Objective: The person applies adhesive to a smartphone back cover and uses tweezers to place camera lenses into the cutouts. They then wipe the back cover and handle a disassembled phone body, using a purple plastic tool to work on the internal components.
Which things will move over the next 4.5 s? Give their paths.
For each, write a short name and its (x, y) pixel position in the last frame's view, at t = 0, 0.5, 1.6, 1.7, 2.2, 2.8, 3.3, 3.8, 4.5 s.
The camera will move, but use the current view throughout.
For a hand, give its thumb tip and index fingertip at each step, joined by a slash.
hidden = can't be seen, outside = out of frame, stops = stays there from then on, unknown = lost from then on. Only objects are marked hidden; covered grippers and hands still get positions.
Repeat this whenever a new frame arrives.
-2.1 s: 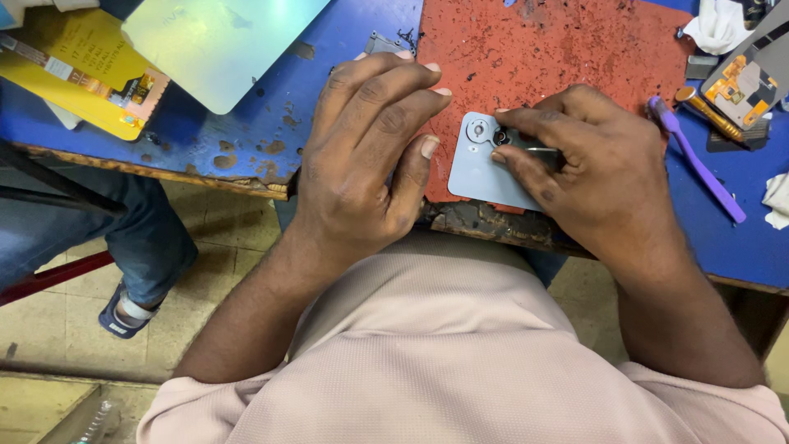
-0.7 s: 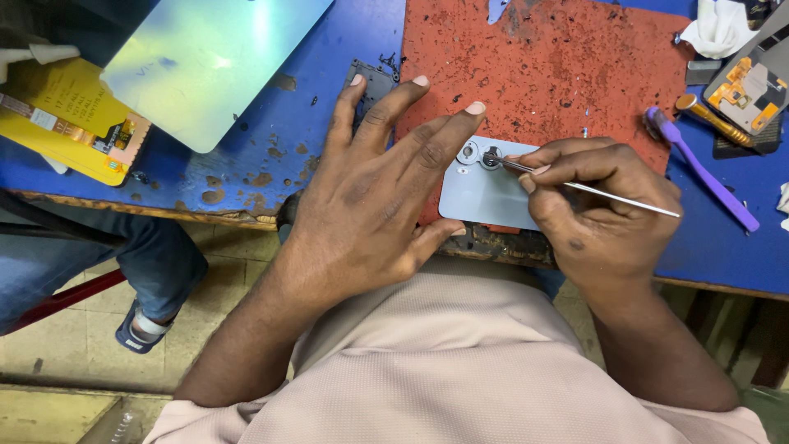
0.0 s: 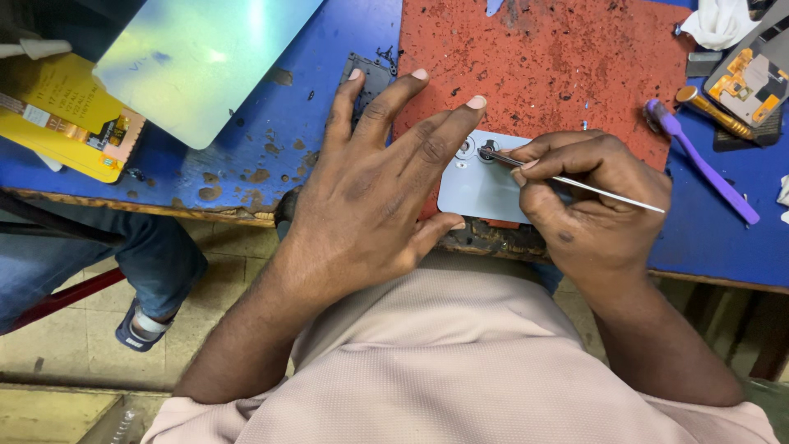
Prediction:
blue Vivo phone back cover: (505, 185) (505, 185) (635, 150) (639, 151) (645, 117) (742, 80) (724, 79) (653, 114) (724, 91)
metal tweezers: (577, 184) (688, 199) (772, 181) (772, 182) (765, 157) outside outside (768, 186) outside
left hand: (456, 230)/(471, 103) (457, 231)/(471, 107) (526, 162)/(543, 94) (539, 154)/(559, 103) (549, 159)/(542, 137) (548, 196)/(521, 168) (480, 127)/(481, 101) (635, 163)/(619, 97) (590, 135)/(583, 127)
right hand: (529, 171)/(539, 171) (617, 170)/(618, 165) (641, 186)/(660, 171) (640, 183)/(659, 167) (636, 158)/(656, 145) (710, 151)/(731, 149) (696, 145)/(716, 148) (647, 175)/(662, 166) (760, 116)/(775, 42)

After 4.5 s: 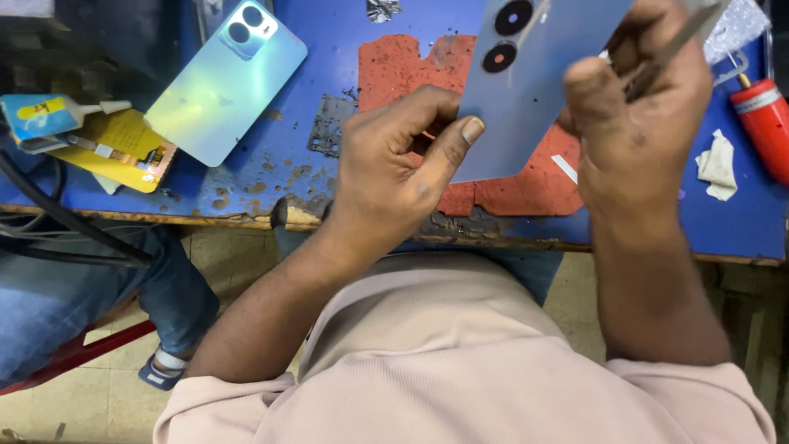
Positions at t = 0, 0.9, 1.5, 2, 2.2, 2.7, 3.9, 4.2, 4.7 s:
blue Vivo phone back cover: (530, 72) (488, 52) (487, 50) (474, 54) (478, 53) (522, 65) (583, 61) (557, 75) (484, 151)
metal tweezers: (668, 52) (634, 82) (614, 100) (584, 119) (555, 152) hidden (536, 168) stops
left hand: (476, 119)/(474, 117) (444, 94)/(441, 97) (440, 92)/(439, 98) (433, 88)/(433, 95) (434, 91)/(435, 103) (479, 120)/(469, 120) (468, 178)/(464, 180) (458, 167)/(425, 84) (452, 232)/(410, 70)
right hand: (569, 87)/(582, 49) (486, 162)/(525, 80) (510, 134)/(547, 57) (516, 153)/(541, 90) (520, 156)/(542, 125) (529, 123)/(533, 124) (590, 122)/(597, 120) (571, 112)/(597, 118) (487, 189)/(522, 136)

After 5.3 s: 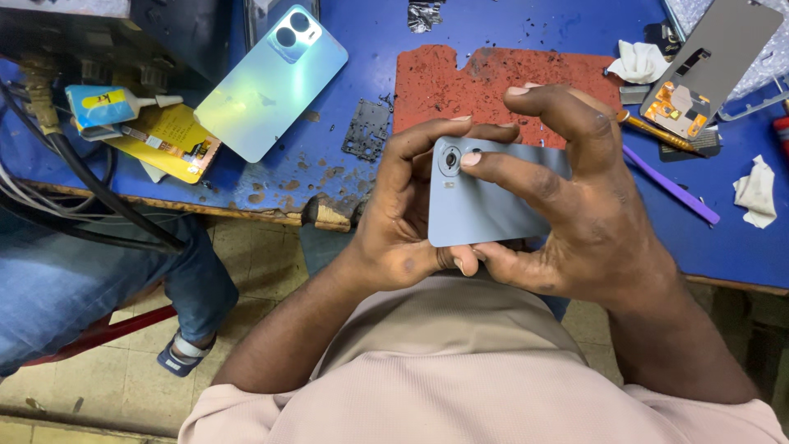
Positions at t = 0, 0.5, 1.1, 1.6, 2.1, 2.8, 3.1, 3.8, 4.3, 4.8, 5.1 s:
blue Vivo phone back cover: (508, 197) (492, 188) (488, 180) (473, 178) (470, 184) outside outside outside outside outside outside
left hand: (477, 269)/(458, 125) (441, 269)/(435, 117) (399, 164)/(391, 132) (399, 159)/(385, 140) (403, 154)/(379, 141) outside outside outside outside outside outside
right hand: (464, 252)/(470, 165) (488, 248)/(526, 145) (499, 213)/(543, 157) (487, 212)/(520, 163) (474, 221)/(517, 176) outside outside outside outside outside outside

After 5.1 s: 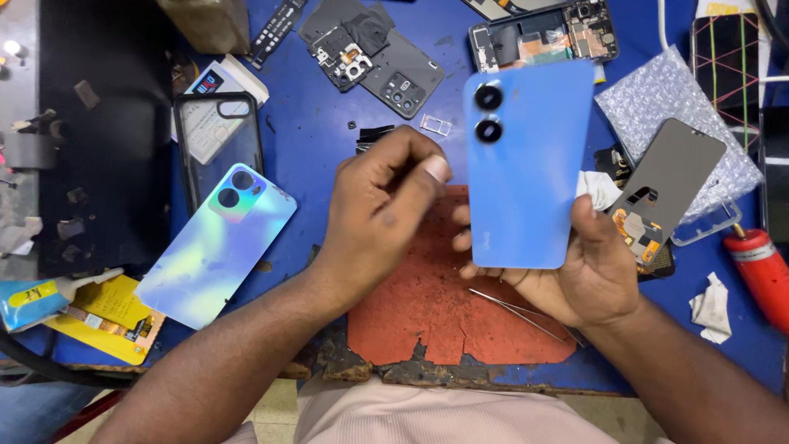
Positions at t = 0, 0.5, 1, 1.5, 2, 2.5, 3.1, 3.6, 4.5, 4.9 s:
blue Vivo phone back cover: (525, 163) (688, 85) (585, 132) (495, 147) (484, 125) (487, 140) (489, 142) (540, 118) (455, 160) (452, 170)
left hand: (436, 160)/(436, 178) (426, 141)/(413, 179) (452, 170)/(466, 165) (474, 190)/(484, 204) (457, 163)/(474, 170) (451, 159)/(468, 174) (447, 153)/(466, 166) (491, 221)/(490, 233) (500, 257)/(499, 129) (488, 281)/(502, 128)
right hand: (593, 196)/(488, 192) (732, 153)/(609, 100) (576, 202)/(601, 129) (487, 226)/(564, 154) (504, 211)/(597, 149) (477, 252)/(518, 146) (581, 179)/(573, 137) (572, 173)/(573, 160) (498, 255)/(546, 224) (507, 255)/(579, 193)

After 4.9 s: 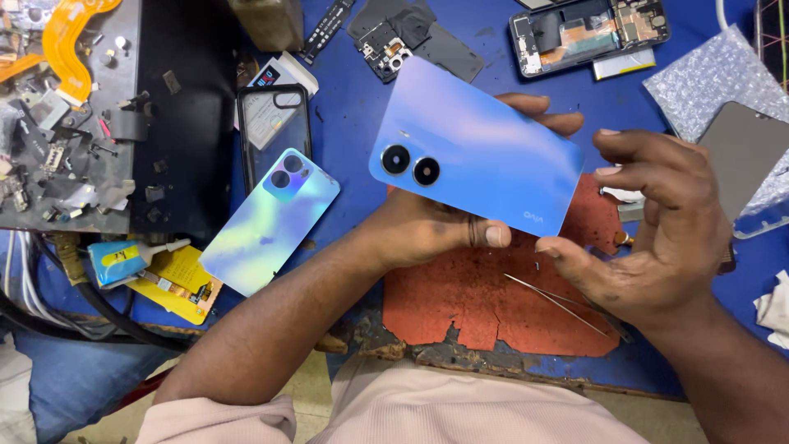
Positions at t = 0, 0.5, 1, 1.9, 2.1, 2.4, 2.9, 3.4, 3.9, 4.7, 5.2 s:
left hand: (506, 249)/(530, 110) (514, 243)/(536, 117) (515, 230)/(532, 114) (527, 231)/(537, 100) (525, 232)/(530, 101) (524, 231)/(528, 99) (521, 230)/(523, 100) (520, 235)/(524, 106) (520, 231)/(517, 98) (521, 228)/(510, 95) (520, 227)/(509, 91)
right hand: (537, 238)/(611, 174) (516, 273)/(553, 152) (622, 179)/(636, 117) (528, 295)/(498, 204) (556, 241)/(550, 134) (570, 236)/(588, 129) (576, 216)/(614, 103) (579, 203)/(609, 101) (577, 215)/(607, 108) (537, 247)/(534, 152) (526, 255)/(525, 165)

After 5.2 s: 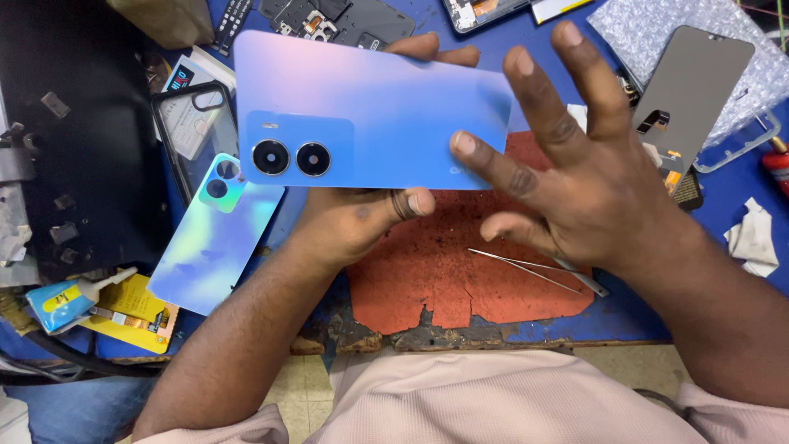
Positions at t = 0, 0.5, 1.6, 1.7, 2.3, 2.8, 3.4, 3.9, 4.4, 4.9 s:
blue Vivo phone back cover: (372, 113) (372, 115) (433, 149) (433, 150) (453, 166) (473, 184) (477, 182) (427, 139) (456, 128) (439, 109)
left hand: (434, 210)/(420, 45) (435, 212)/(421, 50) (483, 225)/(482, 126) (485, 246)/(483, 131) (485, 259)/(500, 202) (490, 277)/(505, 224) (485, 280)/(511, 207) (380, 233)/(514, 134) (380, 196)/(514, 154) (366, 179)/(497, 114)
right hand: (478, 226)/(461, 126) (489, 213)/(488, 92) (494, 290)/(427, 185) (502, 255)/(449, 131) (511, 217)/(485, 78) (498, 250)/(451, 121) (516, 210)/(482, 77) (570, 93)/(581, 70) (533, 201)/(508, 89) (563, 160)/(593, 148)

